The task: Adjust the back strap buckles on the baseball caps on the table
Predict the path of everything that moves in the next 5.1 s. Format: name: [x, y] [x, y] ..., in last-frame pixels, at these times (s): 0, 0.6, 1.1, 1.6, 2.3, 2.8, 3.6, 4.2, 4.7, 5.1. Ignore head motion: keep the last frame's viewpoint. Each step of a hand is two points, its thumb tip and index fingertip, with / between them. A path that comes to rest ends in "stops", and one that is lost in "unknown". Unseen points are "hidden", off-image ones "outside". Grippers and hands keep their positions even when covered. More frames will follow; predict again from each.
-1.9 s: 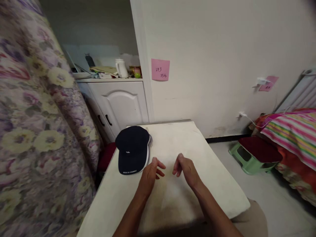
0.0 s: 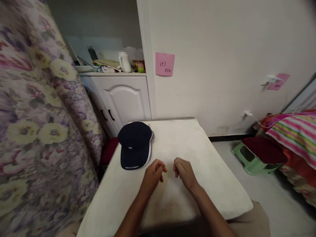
navy baseball cap: [135, 144] [135, 144] [135, 144] [134, 143] [142, 118] [180, 164] [178, 183] [177, 166] [185, 186] [188, 202]
left hand: [163, 167]/[164, 170] [134, 177]/[133, 173] [132, 175]/[130, 173] [128, 168]/[126, 167] [136, 138]/[132, 128] [175, 190]/[172, 183] [161, 172]/[163, 171] [162, 157]/[163, 150] [160, 179]/[162, 176] [157, 185]/[161, 177]
right hand: [175, 160]/[174, 172] [170, 184]/[169, 188] [170, 184]/[168, 188] [170, 185]/[168, 188] [168, 183]/[168, 186] [194, 162]/[190, 158] [195, 171]/[191, 168] [199, 152]/[196, 149] [210, 178]/[202, 169] [219, 193]/[210, 181]

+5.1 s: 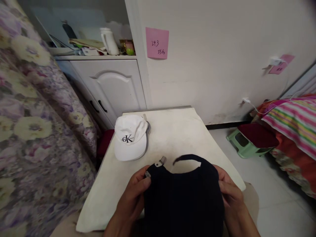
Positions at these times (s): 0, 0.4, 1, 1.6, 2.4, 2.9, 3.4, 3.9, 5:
navy baseball cap: [183, 199] [181, 199] [177, 180] [176, 195] [179, 206] [181, 209] [179, 200] [176, 202] [178, 203]
left hand: [151, 179]/[155, 170] [159, 177]/[162, 166] [162, 157]/[161, 161] [175, 179]/[174, 184] [175, 187]/[177, 189] [177, 190]/[177, 191] [169, 187]/[169, 187] [165, 186]/[166, 186] [167, 188]/[167, 186]
right hand: [215, 183]/[206, 171] [203, 179]/[195, 164] [205, 166]/[200, 160] [191, 178]/[188, 181] [182, 176]/[181, 177] [177, 185]/[179, 184] [189, 163]/[186, 166] [172, 177]/[173, 183] [173, 181]/[175, 186]

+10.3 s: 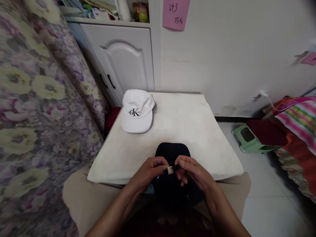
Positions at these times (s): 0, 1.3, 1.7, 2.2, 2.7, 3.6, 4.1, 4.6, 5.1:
left hand: [170, 167]/[168, 172] [176, 176]/[170, 179] [176, 177]/[170, 181] [172, 178]/[168, 185] [174, 178]/[168, 184] [174, 178]/[168, 185] [173, 178]/[168, 185] [174, 178]/[163, 185] [176, 179]/[168, 188]
right hand: [177, 162]/[176, 168] [178, 175]/[178, 178] [177, 176]/[179, 179] [177, 176]/[179, 177] [177, 171]/[177, 172] [177, 178]/[179, 175] [174, 181]/[175, 176] [172, 184]/[175, 179] [173, 179]/[176, 176]

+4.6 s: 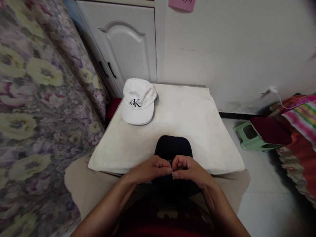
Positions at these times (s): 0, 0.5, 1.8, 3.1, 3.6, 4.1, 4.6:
navy baseball cap: [175, 172] [175, 172] [176, 172] [180, 176] stops
left hand: [174, 171]/[162, 177] [176, 172]/[168, 180] [173, 178]/[168, 178] [178, 178]/[174, 179] [174, 180]/[176, 174] [174, 181]/[177, 173] [175, 176]/[174, 175]
right hand: [172, 176]/[174, 172] [172, 172]/[176, 169] [190, 183]/[183, 173] [181, 175]/[180, 170] [181, 176]/[180, 171] [180, 179]/[182, 175] [179, 175]/[180, 175]

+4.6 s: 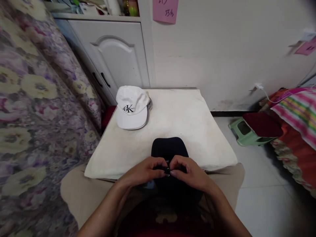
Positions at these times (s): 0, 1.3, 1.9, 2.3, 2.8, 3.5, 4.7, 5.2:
left hand: [167, 175]/[167, 174] [164, 175]/[168, 163] [168, 174]/[168, 165] [169, 173]/[170, 168] [170, 175]/[171, 170] [171, 177]/[173, 171] [172, 184]/[175, 170] [172, 174]/[173, 178]
right hand: [171, 173]/[173, 173] [174, 160]/[177, 166] [174, 161]/[175, 168] [174, 166]/[180, 169] [177, 169]/[181, 171] [173, 171]/[177, 173] [176, 178]/[179, 176] [180, 176]/[179, 176]

